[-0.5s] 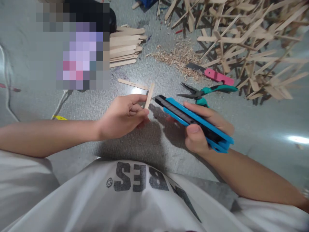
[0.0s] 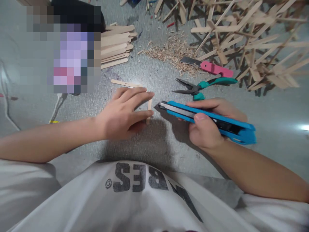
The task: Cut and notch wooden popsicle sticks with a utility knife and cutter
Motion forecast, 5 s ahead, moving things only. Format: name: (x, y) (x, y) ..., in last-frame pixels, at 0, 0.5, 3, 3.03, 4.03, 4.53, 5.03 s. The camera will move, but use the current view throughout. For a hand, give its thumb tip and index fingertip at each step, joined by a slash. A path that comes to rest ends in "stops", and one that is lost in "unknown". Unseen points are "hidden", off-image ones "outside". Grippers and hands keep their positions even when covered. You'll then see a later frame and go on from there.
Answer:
blue utility knife: hidden (202, 131) (192, 120) (192, 119) (165, 131) stops
wooden popsicle stick: (150, 108) (155, 111) (146, 98) (145, 98) (148, 94) stops
left hand: (143, 122)/(151, 115) (142, 137)/(160, 120) (150, 115)/(143, 113) (150, 115)/(143, 113) (145, 108)/(141, 109) (143, 103)/(141, 109) (141, 104)/(142, 109)

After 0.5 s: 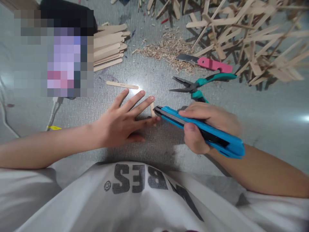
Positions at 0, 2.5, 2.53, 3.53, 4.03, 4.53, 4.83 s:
blue utility knife: (200, 131) (190, 119) (190, 118) (163, 131) stops
wooden popsicle stick: (153, 111) (142, 99) (142, 99) (143, 95) stops
left hand: (142, 137)/(159, 120) (147, 116)/(140, 114) (147, 116)/(140, 114) (141, 109)/(137, 110) (139, 104)/(137, 110) stops
right hand: (176, 123)/(172, 117) (175, 116)/(184, 104) (175, 116)/(184, 104) (151, 132)/(156, 129) (145, 134)/(149, 127) (144, 136)/(155, 132) (144, 133)/(162, 131)

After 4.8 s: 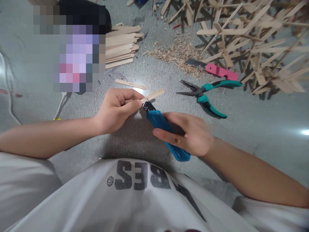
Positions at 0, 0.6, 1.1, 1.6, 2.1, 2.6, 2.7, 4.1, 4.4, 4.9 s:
blue utility knife: (167, 131) (186, 121) (170, 132) (170, 132) (175, 129) (170, 132) (171, 133) (170, 131) (175, 130) (169, 132)
right hand: (150, 132)/(166, 132) (167, 115)/(171, 128) (151, 128)/(164, 134) (152, 130)/(164, 134) (157, 122)/(166, 132) (152, 128)/(165, 135) (151, 128)/(164, 135) (153, 129)/(164, 134) (159, 126)/(167, 132) (152, 128)/(173, 133)

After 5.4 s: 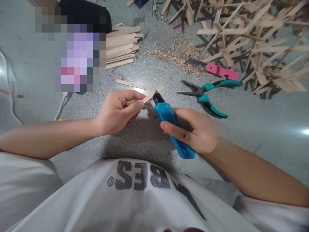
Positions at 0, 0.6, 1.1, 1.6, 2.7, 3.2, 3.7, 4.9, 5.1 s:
blue utility knife: (173, 127) (168, 130) (175, 124) (201, 120) hidden hidden hidden (201, 136) (195, 138)
wooden popsicle stick: (152, 95) (153, 94) (152, 94) (153, 106) (156, 107) (159, 107) (156, 112) stops
left hand: (145, 103)/(148, 108) (147, 105)/(147, 108) (146, 104)/(147, 105) (146, 124)/(148, 124) (147, 138)/(166, 117) (144, 140)/(164, 119) (143, 142)/(166, 121) (145, 142)/(167, 121) (143, 140)/(163, 120)
right hand: (156, 124)/(166, 130) (151, 126)/(175, 131) (160, 119)/(167, 129) (177, 115)/(178, 101) unknown

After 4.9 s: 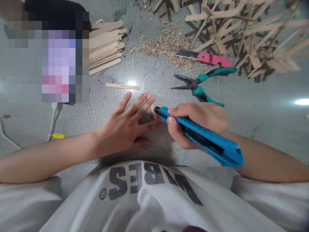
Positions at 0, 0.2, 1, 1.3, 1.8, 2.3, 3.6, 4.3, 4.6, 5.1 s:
blue utility knife: (200, 134) (195, 135) (205, 96) (191, 99) (188, 103) (186, 105) (187, 118) (188, 127) (188, 128) (189, 130)
left hand: (146, 142)/(164, 118) (144, 140)/(160, 117) (141, 137)/(159, 117) (140, 136)/(159, 117) (141, 137)/(159, 118) (142, 140)/(162, 117) (145, 139)/(167, 113) (143, 139)/(160, 114) (145, 139)/(161, 113) (145, 137)/(160, 111)
right hand: (168, 119)/(169, 122) (169, 118)/(166, 120) (218, 79)/(213, 73) (179, 92)/(192, 91) (165, 108)/(174, 95) (167, 110)/(173, 98) (172, 114)/(171, 110) (160, 108)/(168, 120) stops

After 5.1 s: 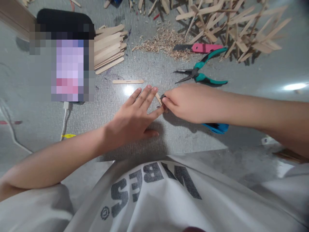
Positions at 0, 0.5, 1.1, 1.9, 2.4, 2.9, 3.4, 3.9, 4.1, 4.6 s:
blue utility knife: (195, 115) (205, 114) (177, 113) (174, 115) (176, 116) (175, 115) (176, 113) (174, 115) stops
wooden popsicle stick: (159, 100) (158, 102) (153, 85) (148, 89) (149, 87) (148, 86) (149, 91) (149, 87) (150, 86) (152, 87)
left hand: (152, 132)/(164, 103) (153, 133)/(167, 104) (152, 104)/(149, 97) (151, 98)/(148, 108) (156, 97)/(148, 109) (155, 95)/(146, 107) (153, 100)/(145, 110) (154, 97)/(146, 107) (156, 95)/(145, 107) (159, 95)/(143, 110)
right hand: (163, 99)/(174, 110) (169, 105)/(178, 109) (158, 93)/(169, 102) (150, 100)/(166, 109) (149, 100)/(160, 112) (150, 98)/(160, 111) (150, 92)/(158, 104) (149, 98)/(162, 110) (148, 99)/(163, 109) (147, 102)/(162, 112)

